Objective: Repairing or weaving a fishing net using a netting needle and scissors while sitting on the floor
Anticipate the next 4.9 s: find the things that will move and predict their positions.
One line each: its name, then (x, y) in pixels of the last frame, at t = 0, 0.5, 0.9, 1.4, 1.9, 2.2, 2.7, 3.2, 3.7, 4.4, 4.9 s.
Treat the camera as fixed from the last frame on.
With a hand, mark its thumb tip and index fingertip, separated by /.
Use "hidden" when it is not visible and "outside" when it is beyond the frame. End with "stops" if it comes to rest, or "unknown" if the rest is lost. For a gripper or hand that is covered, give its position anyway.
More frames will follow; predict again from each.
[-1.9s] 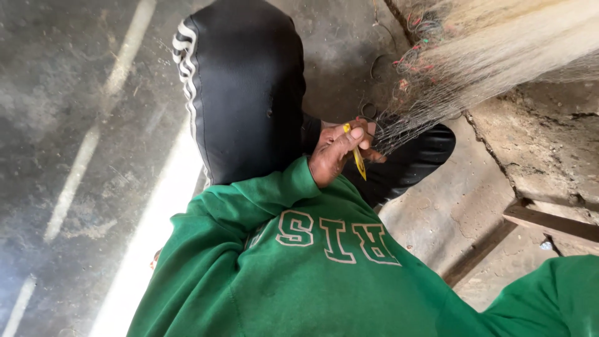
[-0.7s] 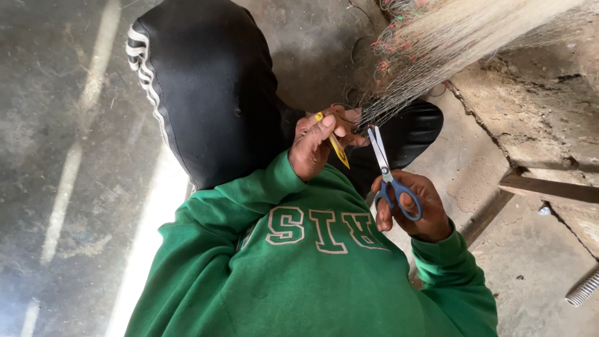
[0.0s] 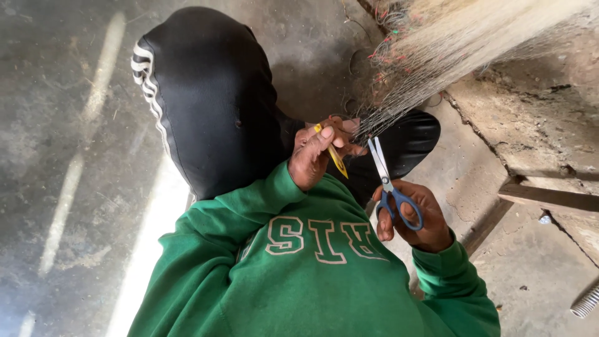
yellow netting needle: (333, 154) (334, 156) (333, 154) (337, 154) (339, 152) (336, 153) (335, 146) (333, 147) (335, 147) (334, 150) (310, 134)
blue-handled scissors: (387, 185) (384, 186) (383, 185) (387, 179) (387, 179) (386, 177) (385, 182) (381, 181) (376, 177) (378, 181) (381, 158)
pale fishing net with metal rings: (445, 58) (451, 48) (456, 42) (461, 38) (463, 37) (456, 41) (444, 48) (441, 48) (442, 50) (441, 51) (451, 49)
left hand: (330, 129)/(339, 144) (330, 132)/(339, 145) (331, 129)/(340, 144) (334, 132)/(343, 150) (335, 129)/(346, 147) (331, 127)/(342, 144) (326, 113)/(344, 133) (330, 116)/(347, 135) (331, 118)/(347, 136) (329, 122)/(343, 138) (290, 95)/(313, 116)
right hand: (402, 208)/(375, 197) (400, 207)/(372, 196) (397, 207)/(371, 194) (404, 198)/(375, 192) (402, 197)/(376, 191) (401, 198)/(378, 189) (405, 201)/(373, 198) (399, 201)/(369, 195) (395, 197)/(366, 192) (390, 204)/(369, 195) (383, 175)/(384, 157)

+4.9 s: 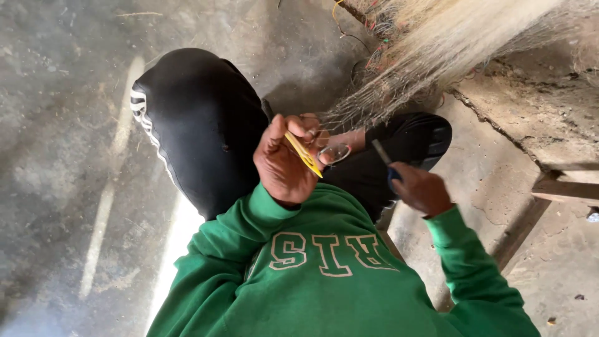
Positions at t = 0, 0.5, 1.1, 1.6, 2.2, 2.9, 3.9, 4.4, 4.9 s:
yellow netting needle: (301, 152) (284, 145) (308, 150) (297, 131) (310, 142) (325, 155) (301, 132) (332, 141) (308, 146)
blue-handled scissors: (389, 167) (384, 183) (397, 188) (417, 196) stops
pale fishing net with metal rings: (429, 56) (436, 53) (430, 61) (433, 63) (436, 64) (450, 62) (453, 62) (447, 64) (445, 66)
left hand: (280, 117)/(302, 134) (259, 114)/(287, 111) (288, 120)/(315, 118) (271, 106)/(297, 99) (350, 146)/(368, 158) (320, 134)/(333, 137) (317, 117)/(331, 126) (357, 142)/(365, 146) (329, 136)/(343, 145)
right hand: (393, 183)/(393, 166) (381, 189)/(388, 182) (410, 123)/(379, 105) (426, 179)/(424, 178) (354, 172)/(351, 162) (355, 164)/(346, 156) (404, 171)/(390, 165) (365, 168)/(362, 147) (382, 162)/(359, 126)

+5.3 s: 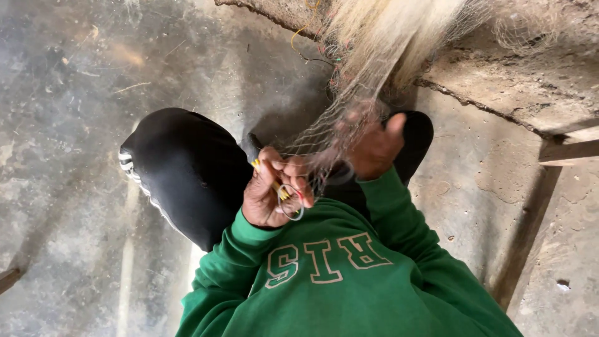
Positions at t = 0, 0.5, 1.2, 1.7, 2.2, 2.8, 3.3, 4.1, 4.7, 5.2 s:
yellow netting needle: (271, 182) (265, 170) (280, 170) (292, 170) (283, 174) (263, 151) (273, 150) (267, 151) (281, 156) (260, 151)
pale fishing net with metal rings: (374, 67) (377, 70) (376, 66) (365, 59) (367, 61) (370, 68) (380, 66) stops
left hand: (266, 163)/(275, 165) (243, 142)/(257, 140) (331, 145)/(353, 155) (286, 144)/(298, 146) (302, 166)/(316, 175) (269, 135)/(286, 145) (285, 135)/(294, 142) (277, 137)/(286, 144) (292, 145)/(302, 155) (270, 139)/(282, 144)
right hand: (402, 118)/(369, 103) (440, 130)/(421, 118) (336, 171)/(329, 184) (360, 145)/(317, 133) (385, 98)/(352, 98) (429, 161)/(418, 164) (415, 152)/(405, 174) (421, 136)/(410, 132) (377, 124)/(328, 118) (442, 124)/(428, 129)

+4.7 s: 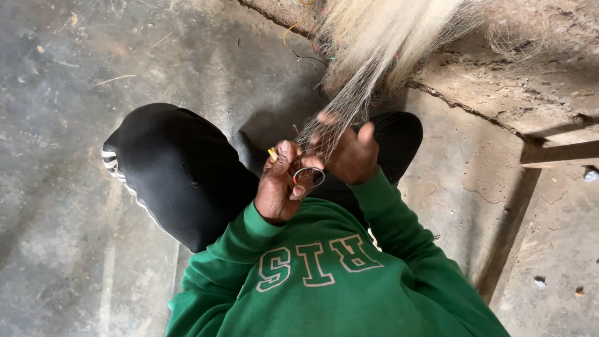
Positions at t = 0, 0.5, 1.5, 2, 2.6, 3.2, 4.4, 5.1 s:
yellow netting needle: (274, 156) (252, 150) (291, 172) (275, 179) (317, 183) (292, 160) (289, 152) (332, 159)
pale fishing net with metal rings: (370, 64) (372, 66) (372, 60) (370, 53) (383, 52) (369, 48) (382, 47) (379, 51)
left hand: (285, 144)/(295, 155) (263, 139)/(276, 144) (291, 146)/(311, 157) (269, 150)/(288, 156) (322, 152)/(339, 146) (298, 135)/(311, 136) (295, 126)/(306, 129) (324, 133)/(362, 141)
right hand: (371, 125)/(322, 118) (436, 126)/(422, 131) (362, 158)/(345, 150) (418, 112)/(408, 103) (380, 184)/(363, 168) (355, 150)/(340, 149) (385, 171)/(388, 165) (355, 164)/(355, 153)

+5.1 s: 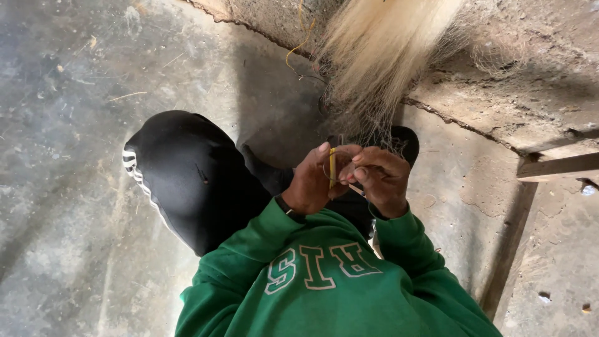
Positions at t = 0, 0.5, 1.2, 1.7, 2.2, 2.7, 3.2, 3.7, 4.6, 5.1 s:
yellow netting needle: (332, 168) (300, 161) (284, 172) (293, 164) (334, 174) (302, 166) (295, 177) (283, 159) (298, 150) (291, 156)
left hand: (324, 143)/(360, 151) (326, 154)/(344, 156) (276, 145)/(290, 151) (284, 134)/(300, 139) (347, 147)/(369, 144) (300, 138)/(304, 148) (291, 146)/(300, 156) (271, 128)/(282, 135) (321, 137)/(339, 143) (306, 144)/(318, 150)
right hand: (353, 172)/(353, 162) (361, 161)/(356, 150) (452, 125)/(440, 117) (418, 157)/(414, 148) (374, 162)/(366, 145) (358, 157)/(347, 144) (410, 108)/(378, 100) (451, 147)/(447, 140) (359, 156)/(353, 151) (377, 123)/(332, 116)

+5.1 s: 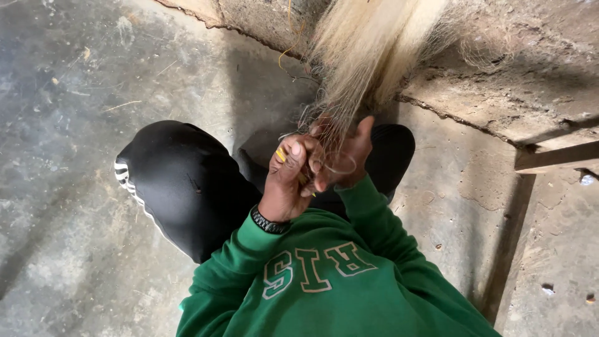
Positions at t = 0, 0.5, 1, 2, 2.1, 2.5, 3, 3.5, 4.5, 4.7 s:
yellow netting needle: (284, 156) (276, 167) (305, 155) (295, 182) (286, 179) (281, 161) (343, 185) (280, 158) (261, 150) (260, 152)
pale fishing net with metal rings: (358, 66) (363, 66) (370, 64) (364, 64) (361, 62) (371, 63) (373, 55) (367, 56) (372, 69) (374, 69)
left hand: (298, 144)/(310, 150) (270, 134)/(284, 135) (315, 147)/(334, 152) (293, 156)/(303, 161) (281, 152)/(293, 157) (272, 129)/(281, 135) (333, 143)/(355, 143) (293, 144)/(305, 147) (272, 133)/(285, 133) (271, 133)/(286, 134)
right hand: (370, 120)/(324, 115) (458, 129)/(451, 116) (368, 161)/(360, 143) (387, 111)/(351, 102) (410, 100)/(385, 88) (445, 159)/(436, 152) (363, 174)/(345, 154) (362, 145)/(326, 141) (457, 166)/(451, 164) (445, 169)/(440, 165)

